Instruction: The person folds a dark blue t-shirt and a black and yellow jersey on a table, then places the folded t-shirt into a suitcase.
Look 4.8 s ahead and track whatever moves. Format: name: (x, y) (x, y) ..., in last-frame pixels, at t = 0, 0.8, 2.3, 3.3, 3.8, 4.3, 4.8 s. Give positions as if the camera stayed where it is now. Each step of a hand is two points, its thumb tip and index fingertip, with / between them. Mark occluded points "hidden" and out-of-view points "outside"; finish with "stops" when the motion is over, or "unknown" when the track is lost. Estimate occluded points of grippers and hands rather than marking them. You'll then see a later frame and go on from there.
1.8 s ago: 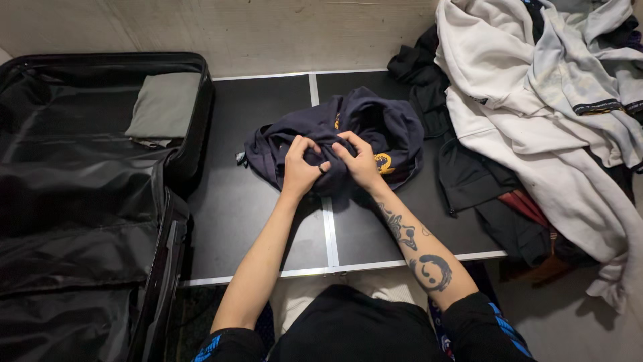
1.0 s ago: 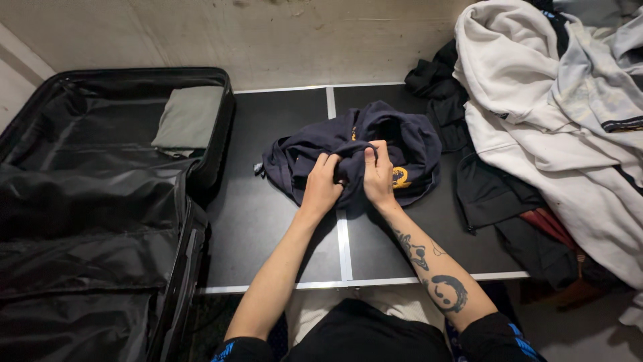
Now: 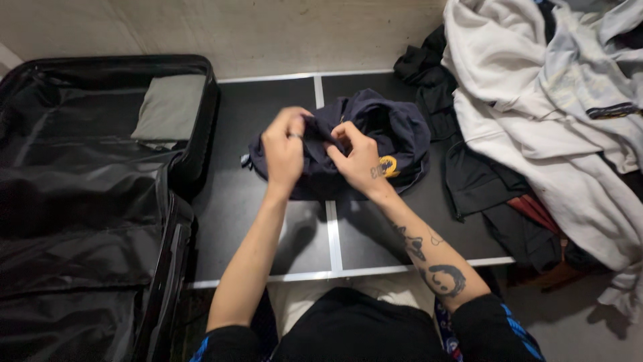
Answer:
dark blue t-shirt with yellow print: (337, 146) (331, 155) (321, 151) (355, 159) (339, 158) (336, 151) (331, 156)
left hand: (297, 119)/(303, 116) (290, 138)/(276, 102) (400, 141)/(402, 129) (314, 143)/(309, 129) (266, 164)/(264, 144) (226, 97)/(218, 107) (294, 158)/(287, 142)
right hand: (326, 144)/(334, 137) (425, 83)/(423, 70) (380, 146)/(376, 137) unknown

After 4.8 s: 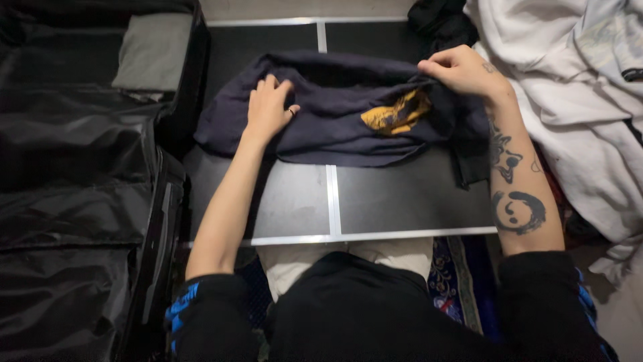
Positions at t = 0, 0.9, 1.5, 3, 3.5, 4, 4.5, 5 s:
dark blue t-shirt with yellow print: (340, 111) (345, 87) (337, 70) (343, 115) (322, 109) (328, 118) (332, 112) (333, 118)
left hand: (299, 110)/(291, 92) (210, 29)/(199, 21) outside (258, 34)/(241, 2) (273, 133)/(267, 112) (242, 166)/(225, 153) (227, 170)/(227, 167) (244, 225)/(236, 193)
right hand: (419, 78)/(423, 75) (455, 32)/(458, 33) outside (431, 13)/outside (381, 128)/(403, 100) (414, 155)/(425, 164) (432, 181)/(429, 169) (438, 203)/(443, 191)

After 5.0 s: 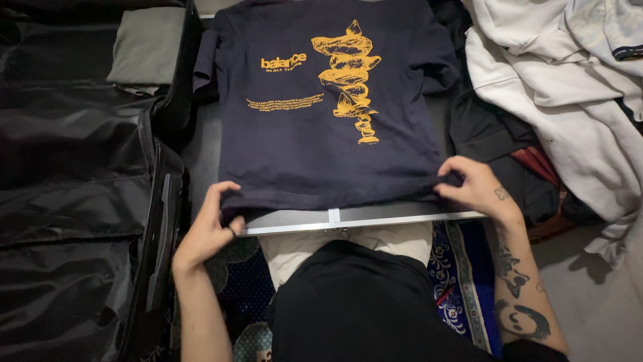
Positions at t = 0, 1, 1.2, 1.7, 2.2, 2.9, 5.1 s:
dark blue t-shirt with yellow print: (327, 103) (333, 107) (333, 106) (328, 112) (330, 115) (325, 111) (328, 102)
left hand: (241, 216)/(231, 183) (205, 220)/(220, 198) (213, 214)/(220, 196) (419, 180)/(429, 161) (431, 174)/(436, 132) (445, 206)/(460, 203) unknown
right hand: (439, 186)/(443, 174) (491, 196)/(475, 177) (468, 223)/(455, 204) (443, 73)/(464, 71) outside (504, 8)/(502, 1) (424, 196)/(429, 157)

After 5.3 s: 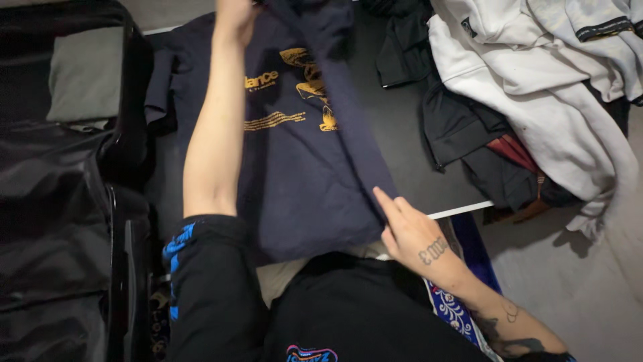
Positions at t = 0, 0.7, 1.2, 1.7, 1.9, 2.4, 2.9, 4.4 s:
dark blue t-shirt with yellow print: (276, 126) (273, 130) (273, 134) (275, 135) (289, 121) (285, 113) stops
left hand: outside (268, 44)/(249, 12) outside (273, 31)/(253, 20) (270, 44)/(254, 38) (249, 32)/(239, 17) (246, 45)/(231, 52) (303, 44)/(302, 27)
right hand: (384, 225)/(378, 186) (349, 88)/(346, 78) (314, 2)/outside outside outside (299, 29)/outside (297, 36)/(307, 3) (325, 22)/outside

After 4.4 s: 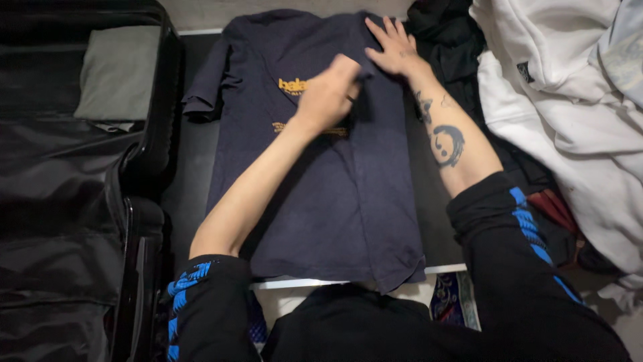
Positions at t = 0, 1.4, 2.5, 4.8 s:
dark blue t-shirt with yellow print: (316, 146) (309, 151) (328, 171) (338, 155)
left hand: (351, 87)/(354, 71) (345, 190)/(350, 156) (269, 278)/(251, 254) (337, 279)/(333, 245)
right hand: (370, 54)/(369, 22) (332, 66)/(342, 37) (348, 180)/(368, 133) unknown

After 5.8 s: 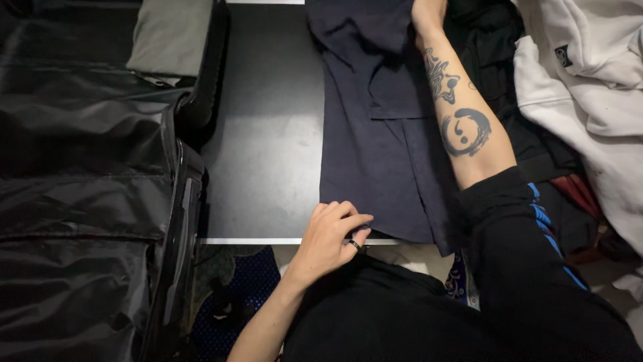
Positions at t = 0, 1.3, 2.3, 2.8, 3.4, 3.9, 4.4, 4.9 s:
dark blue t-shirt with yellow print: (382, 116) (389, 121) (385, 120) (390, 116) (385, 115) (399, 130) (405, 141) (405, 143)
left hand: (368, 234)/(370, 222) (342, 30)/outside (348, 3)/(348, 0) (351, 7)/outside (362, 83)/(355, 54) (367, 246)/(363, 195) (364, 254)/(374, 227) (374, 272)/(392, 232)

